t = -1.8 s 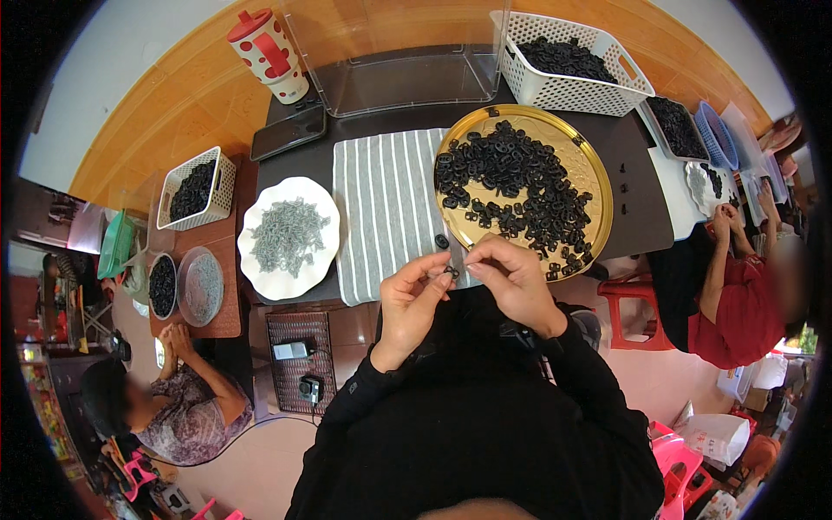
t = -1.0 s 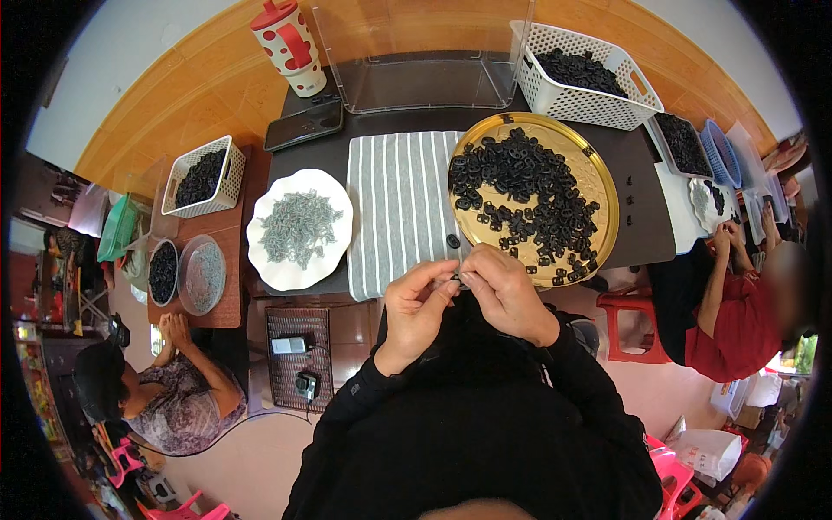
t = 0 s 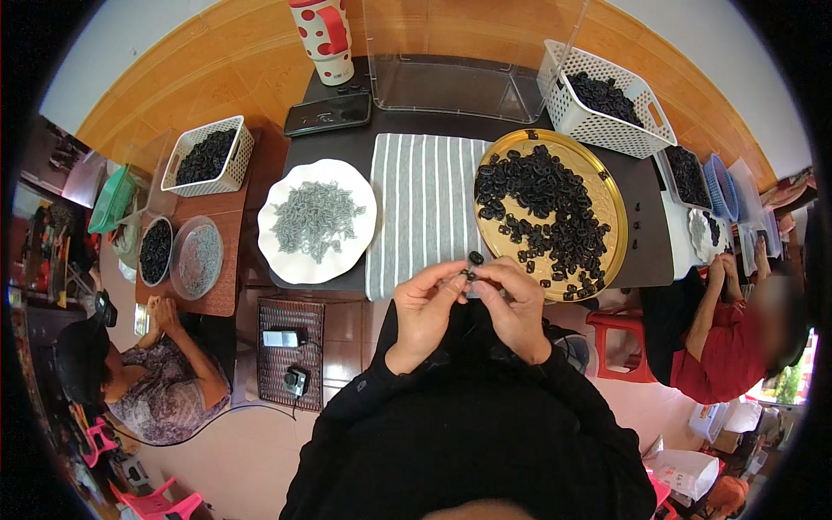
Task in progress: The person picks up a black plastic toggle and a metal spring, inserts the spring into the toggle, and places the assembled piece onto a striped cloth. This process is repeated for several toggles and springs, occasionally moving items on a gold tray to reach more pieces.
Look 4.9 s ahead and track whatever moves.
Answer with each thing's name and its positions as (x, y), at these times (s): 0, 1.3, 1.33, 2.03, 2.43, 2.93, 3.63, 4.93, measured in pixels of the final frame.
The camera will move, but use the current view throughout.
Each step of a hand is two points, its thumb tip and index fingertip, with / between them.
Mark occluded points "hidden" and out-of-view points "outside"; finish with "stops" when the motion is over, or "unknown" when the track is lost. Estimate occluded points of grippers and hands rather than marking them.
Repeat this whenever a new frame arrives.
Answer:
black oval toggle shell: (476, 257) (473, 269) (472, 269) (477, 268) (479, 268) (478, 269) (477, 272) (476, 277)
small black toggle insert: (469, 276) (488, 279) (488, 279) (479, 279) (479, 278) hidden hidden hidden
left hand: (461, 280)/(465, 261) (463, 270)/(471, 255) (463, 271)/(470, 256) (472, 282)/(476, 258) (473, 280)/(478, 258) (475, 285)/(478, 257) (477, 288)/(482, 258) (472, 289)/(480, 264)
right hand: (478, 283)/(478, 272) (497, 276)/(496, 267) (496, 277)/(495, 267) (489, 274)/(489, 266) (488, 275)/(488, 269) (486, 274)/(488, 268) (488, 278)/(486, 266) (485, 285)/(481, 264)

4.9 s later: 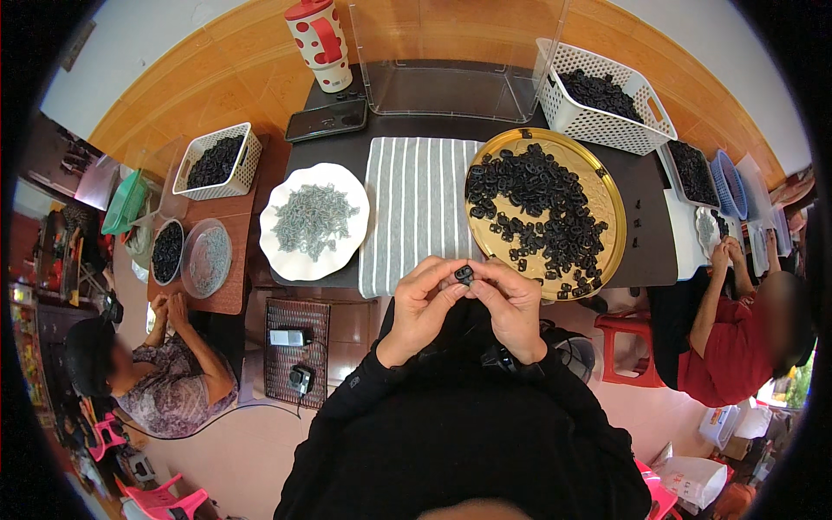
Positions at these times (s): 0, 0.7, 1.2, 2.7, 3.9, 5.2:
left hand: (462, 287)/(468, 262) (461, 292)/(468, 268) (466, 293)/(474, 272) (459, 294)/(463, 275) (481, 288)/(487, 273) (493, 280)/(496, 260)
right hand: (475, 283)/(469, 262) (472, 289)/(469, 273) (478, 290)/(477, 278) (562, 210)/(558, 200) (518, 268)/(523, 261) (544, 241)/(543, 235)

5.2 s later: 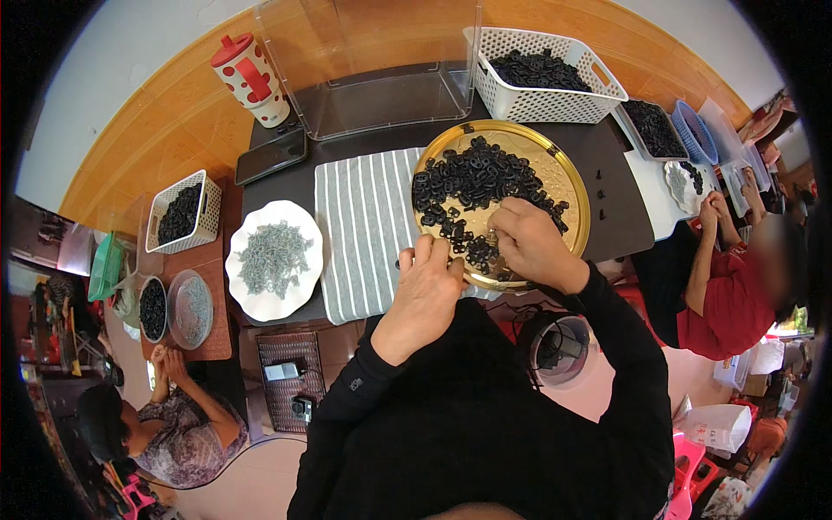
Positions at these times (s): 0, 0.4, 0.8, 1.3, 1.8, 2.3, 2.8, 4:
small black toggle insert: hidden hidden hidden hidden (446, 271) (434, 277) (423, 274) (398, 298)
left hand: (457, 283)/(457, 263) (450, 270)/(457, 266) (456, 272)/(460, 270) (455, 271)/(456, 270) (440, 267)/(445, 245) (433, 283)/(432, 264) (424, 280)/(427, 262) (399, 307)/(399, 289)
right hand: (501, 234)/(499, 228) (510, 259)/(506, 256) (505, 264)/(504, 261) (503, 263)/(500, 261) (475, 272)/(471, 270) (440, 268)/(439, 265) (437, 268)/(437, 266) (421, 283)/(415, 270)

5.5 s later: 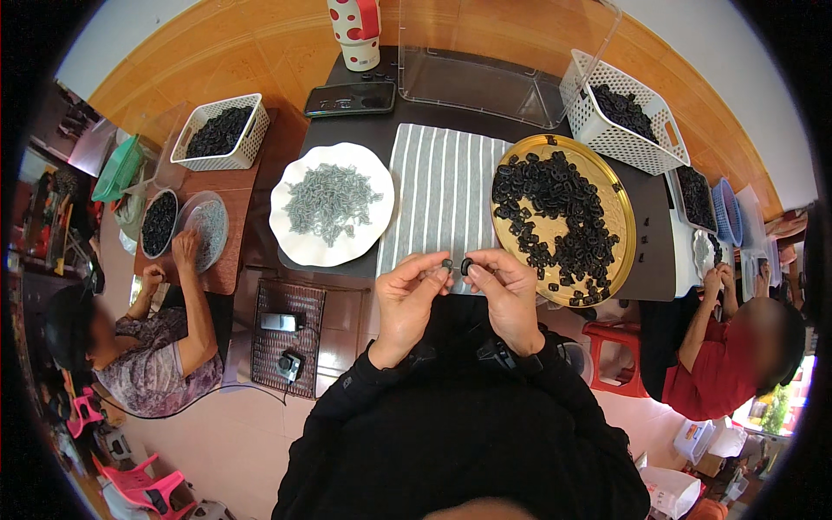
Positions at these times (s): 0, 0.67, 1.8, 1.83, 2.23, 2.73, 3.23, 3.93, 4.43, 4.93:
black oval toggle shell: (465, 266) (465, 268) (465, 264) (465, 264) (468, 269) (467, 278) (471, 285) (474, 287) stops
left hand: (443, 272)/(448, 252) (453, 279)/(457, 261) (454, 275)/(458, 254) (454, 274)/(458, 253) (452, 274)/(457, 251) (455, 280)/(458, 250) (460, 287)/(466, 261) (462, 289)/(465, 261) (462, 292)/(465, 267) (466, 296)/(471, 265)
right hand: (472, 268)/(467, 256) (473, 270)/(466, 259) (473, 275)/(468, 252) (473, 275)/(468, 252) (464, 285)/(469, 255) (468, 291)/(465, 265) (469, 301)/(463, 274) (471, 297)/(471, 271) (472, 298)/(472, 275) (477, 297)/(477, 273)

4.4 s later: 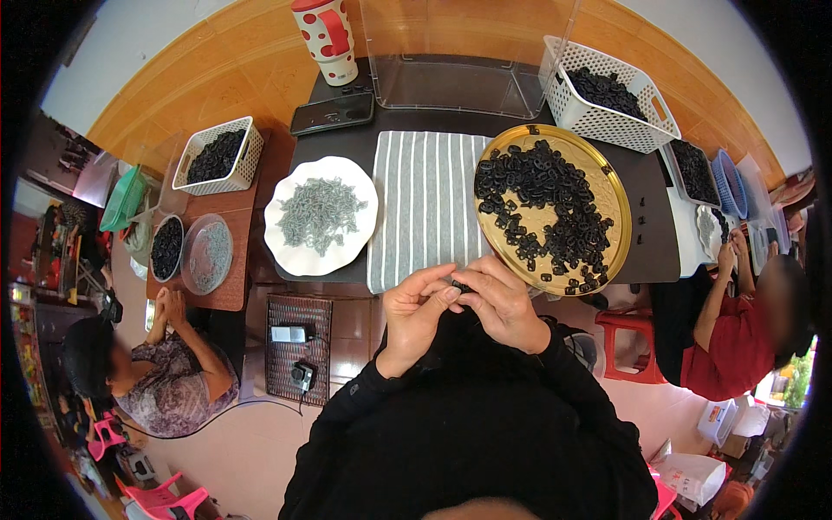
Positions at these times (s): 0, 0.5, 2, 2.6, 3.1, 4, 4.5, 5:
left hand: (452, 290)/(453, 265) (455, 293)/(458, 262) (455, 297)/(456, 270) (455, 299)/(458, 277) (457, 297)/(464, 269) (434, 279)/(439, 261) stops
right hand: (462, 295)/(458, 272) (467, 294)/(463, 270) (465, 301)/(464, 276) (465, 304)/(464, 281) (476, 299)/(471, 279) (578, 134)/(573, 132) (558, 147)/(551, 140) (547, 149)/(541, 141)

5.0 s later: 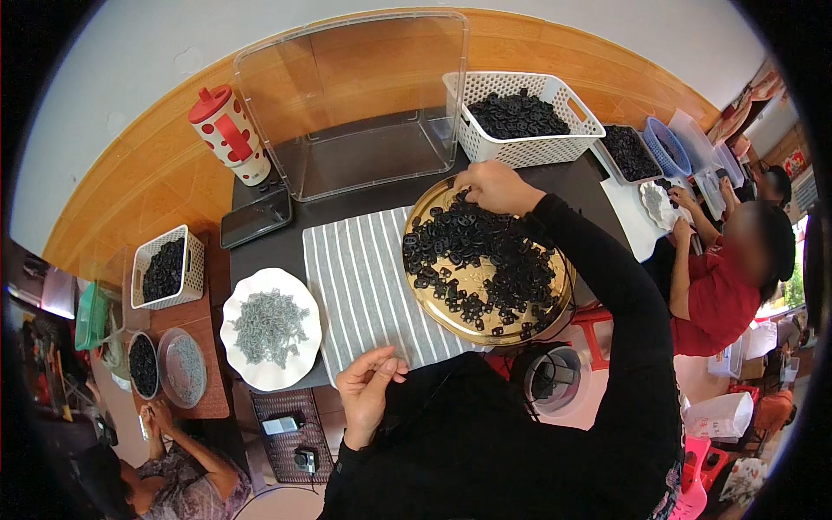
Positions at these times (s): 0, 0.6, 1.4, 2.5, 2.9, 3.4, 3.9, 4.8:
black oval toggle shell: hidden hidden (473, 192) (484, 284) (434, 354) (396, 326) stops
left hand: (391, 362)/(393, 347) (391, 362)/(392, 347) (393, 361)/(395, 348) (400, 360)/(399, 345) (427, 356)/(432, 343) (391, 334)/(388, 316) (464, 348)/(466, 333) (437, 344)/(438, 332)
right hand: (471, 195)/(464, 189) (485, 189)/(481, 186) (481, 196)/(472, 192) (491, 291)/(489, 281) (452, 361)/(451, 354) (506, 336)/(502, 333) (501, 325)/(499, 317) (502, 323)/(500, 318)

